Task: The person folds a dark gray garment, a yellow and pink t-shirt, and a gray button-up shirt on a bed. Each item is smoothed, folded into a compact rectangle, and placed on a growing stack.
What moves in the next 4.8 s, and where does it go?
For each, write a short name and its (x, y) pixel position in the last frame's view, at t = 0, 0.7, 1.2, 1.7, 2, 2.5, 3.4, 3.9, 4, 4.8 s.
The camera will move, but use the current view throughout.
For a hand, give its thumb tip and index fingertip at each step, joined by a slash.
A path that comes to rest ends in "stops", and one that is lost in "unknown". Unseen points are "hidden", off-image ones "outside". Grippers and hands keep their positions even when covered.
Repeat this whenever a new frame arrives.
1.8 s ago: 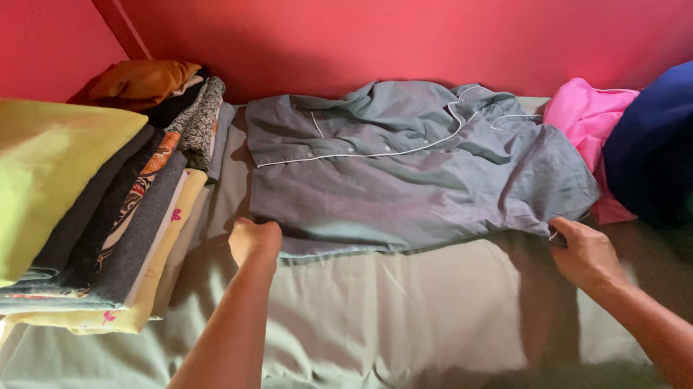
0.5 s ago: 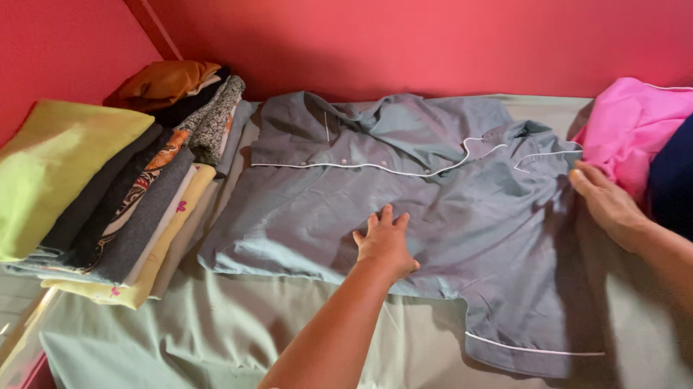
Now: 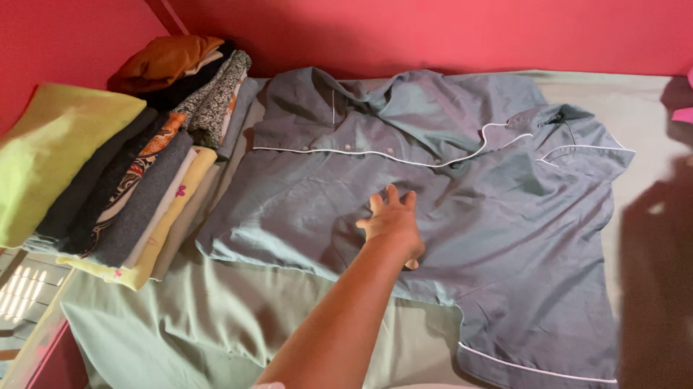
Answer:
gray button-up shirt with white piping: (422, 197) (399, 205) (408, 187) (404, 187) (402, 188) (409, 183) (404, 179) (395, 180) (390, 172) (412, 185)
bright pink garment: (685, 108) outside stops
left hand: (410, 268)/(409, 192) (524, 200)/(526, 195) (565, 163)/(565, 175) (577, 185)/(576, 174) (554, 169)/(555, 172) (592, 149)/(564, 184) (621, 188)/(615, 189) (552, 117)/(563, 104) (553, 111)/(568, 100) (520, 130)/(517, 103)
right hand: (613, 185)/(628, 152) (576, 177)/(587, 139) (607, 187)/(609, 183) (629, 181)/(618, 185) (639, 174)/(618, 167) (637, 167)/(619, 165) (599, 151)/(601, 155) (575, 157)/(589, 148) (573, 162)/(585, 150) (649, 153)/(660, 159)

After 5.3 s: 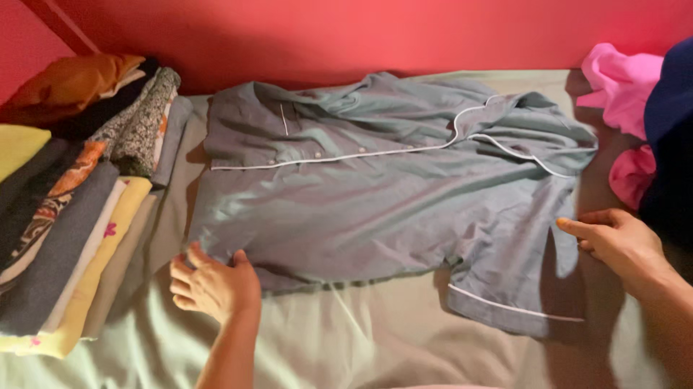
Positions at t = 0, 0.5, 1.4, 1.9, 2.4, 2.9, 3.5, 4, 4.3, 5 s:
gray button-up shirt with white piping: (384, 189) (377, 195) (388, 214) (380, 212) (390, 211) (391, 193) (383, 181) (385, 185) (386, 183) (383, 201)
left hand: (240, 253)/(193, 247) (226, 266)/(209, 270) (212, 272)/(183, 267) (207, 209)/(194, 201) (232, 166)/(220, 162) (246, 149)/(234, 149) (215, 138)/(203, 148) (211, 250)/(183, 252) (207, 273)/(190, 275) (197, 292)/(186, 291)
right hand: (562, 224)/(577, 229) (554, 288)/(594, 276) (596, 258)/(627, 258) (556, 161)/(565, 155) (493, 101)/(503, 95) (484, 121)/(492, 106) (467, 119)/(478, 104) (506, 236)/(527, 217) (596, 271)/(633, 282) (619, 304)/(648, 300)

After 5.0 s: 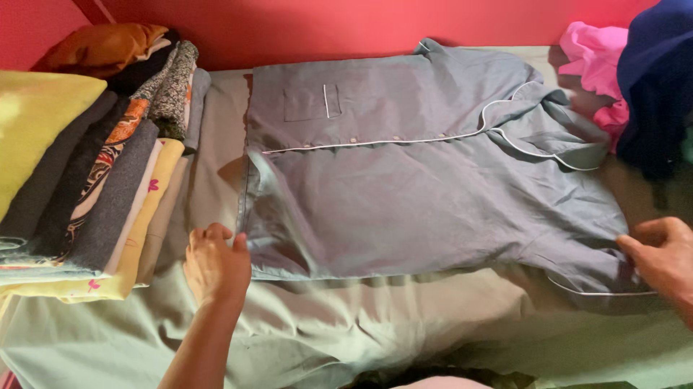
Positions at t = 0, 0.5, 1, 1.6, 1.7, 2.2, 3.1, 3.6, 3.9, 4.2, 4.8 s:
gray button-up shirt with white piping: (406, 162) (406, 159) (395, 161) (403, 158) (402, 156) (398, 167) (406, 171) (395, 180) (390, 193) (395, 189) (401, 183)
left hand: (244, 238)/(232, 238) (256, 254)/(238, 250) (233, 273)/(221, 269) (270, 181)/(271, 168) (276, 171)/(275, 158) (272, 159)/(280, 152) (376, 169)/(369, 139) (451, 143)/(442, 116) (452, 138)/(442, 112) (453, 142)/(441, 115) (452, 135)/(446, 111)
right hand: (612, 238)/(633, 233) (477, 212)/(485, 190) (474, 212)/(479, 191) (471, 210)/(478, 188) (470, 209)/(478, 188) (469, 209)/(473, 189) (519, 191)/(528, 175) (559, 117)/(576, 112) (560, 124)/(568, 123) (568, 115)/(573, 103) (533, 118)/(528, 108)

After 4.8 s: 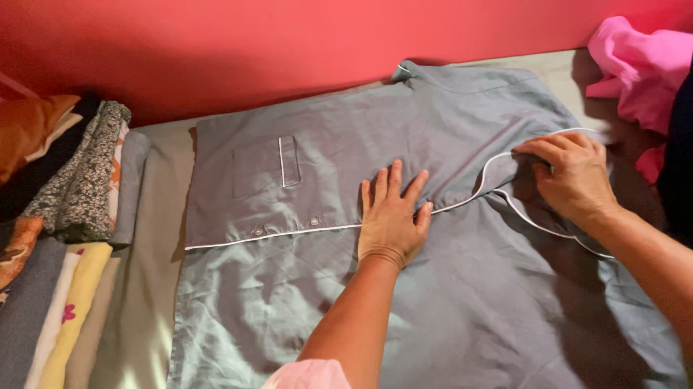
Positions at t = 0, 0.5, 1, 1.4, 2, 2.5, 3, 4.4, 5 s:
gray button-up shirt with white piping: (384, 238) (384, 236) (384, 238) (386, 238) (387, 239) (367, 254) (356, 266) (391, 238) (393, 284)
left hand: (431, 204)/(422, 169) (431, 205)/(427, 173) (431, 207)/(426, 173) (432, 207)/(424, 172) (427, 208)/(411, 171) (283, 272)/(252, 238) (247, 299)/(232, 263) outside/(323, 377) outside
right hand: (543, 166)/(536, 152) (532, 197)/(544, 180) (536, 189)/(522, 168) (542, 177)/(536, 176) (465, 227)/(466, 188) (493, 269)/(500, 225) (444, 308)/(452, 263) outside/(668, 379) outside/(681, 381)

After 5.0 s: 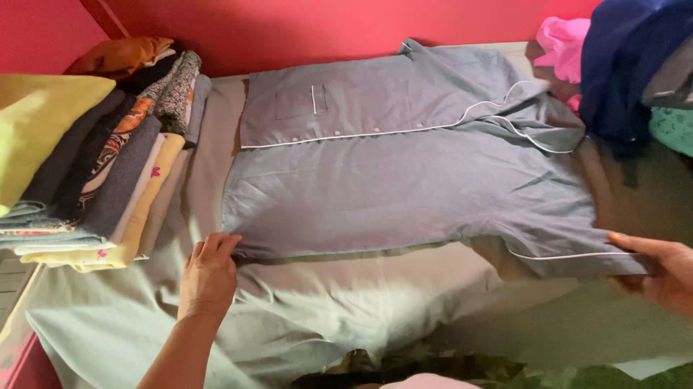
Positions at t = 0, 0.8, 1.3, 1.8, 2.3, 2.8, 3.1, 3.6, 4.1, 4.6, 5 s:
gray button-up shirt with white piping: (395, 157) (382, 136) (389, 132) (388, 124) (387, 133) (403, 149) (387, 139) (390, 136) (392, 135) (386, 130) (378, 128)
left hand: (230, 260)/(238, 238) (222, 192)/(224, 185) (247, 157)/(241, 168) (231, 160)/(229, 171) (231, 169)/(223, 178) (241, 170)/(224, 158) (347, 144)/(345, 137) (458, 123)/(447, 114) (456, 121)/(450, 111) (398, 156)/(394, 123) (303, 147)/(284, 123)
right hand: (615, 235)/(608, 256) (580, 139)/(580, 156) (558, 135)/(560, 146) (558, 155)/(559, 165) (556, 170)/(558, 177) (555, 171)/(559, 176) (526, 162)/(532, 164) (508, 158)/(520, 141) (522, 149)/(535, 140) (465, 139)/(478, 115) (462, 138)/(475, 115)

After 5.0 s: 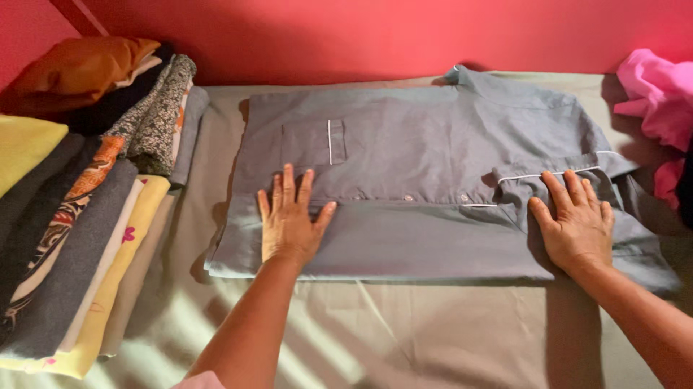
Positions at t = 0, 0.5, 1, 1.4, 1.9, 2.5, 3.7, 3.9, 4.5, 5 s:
gray button-up shirt with white piping: (428, 184) (430, 184) (428, 182) (432, 184) (429, 184) (428, 179) (437, 208) (437, 209) (433, 210) (429, 207)
left hand: (333, 204)/(309, 170) (392, 213)/(382, 178) (339, 182)/(324, 153) (349, 141)/(345, 119) (311, 113)/(310, 88) (293, 118)/(297, 106) (275, 191)/(278, 184) (266, 201)/(269, 195) (427, 217)/(424, 202) (520, 220)/(514, 197)
right hand: (533, 203)/(549, 174) (488, 205)/(497, 170) (501, 175)/(510, 146) (535, 129)/(548, 107) (545, 99)/(552, 91) (553, 98)/(564, 94) (526, 200)/(514, 188) (539, 205)/(532, 197) (524, 214)/(526, 205) (554, 187)/(565, 168)

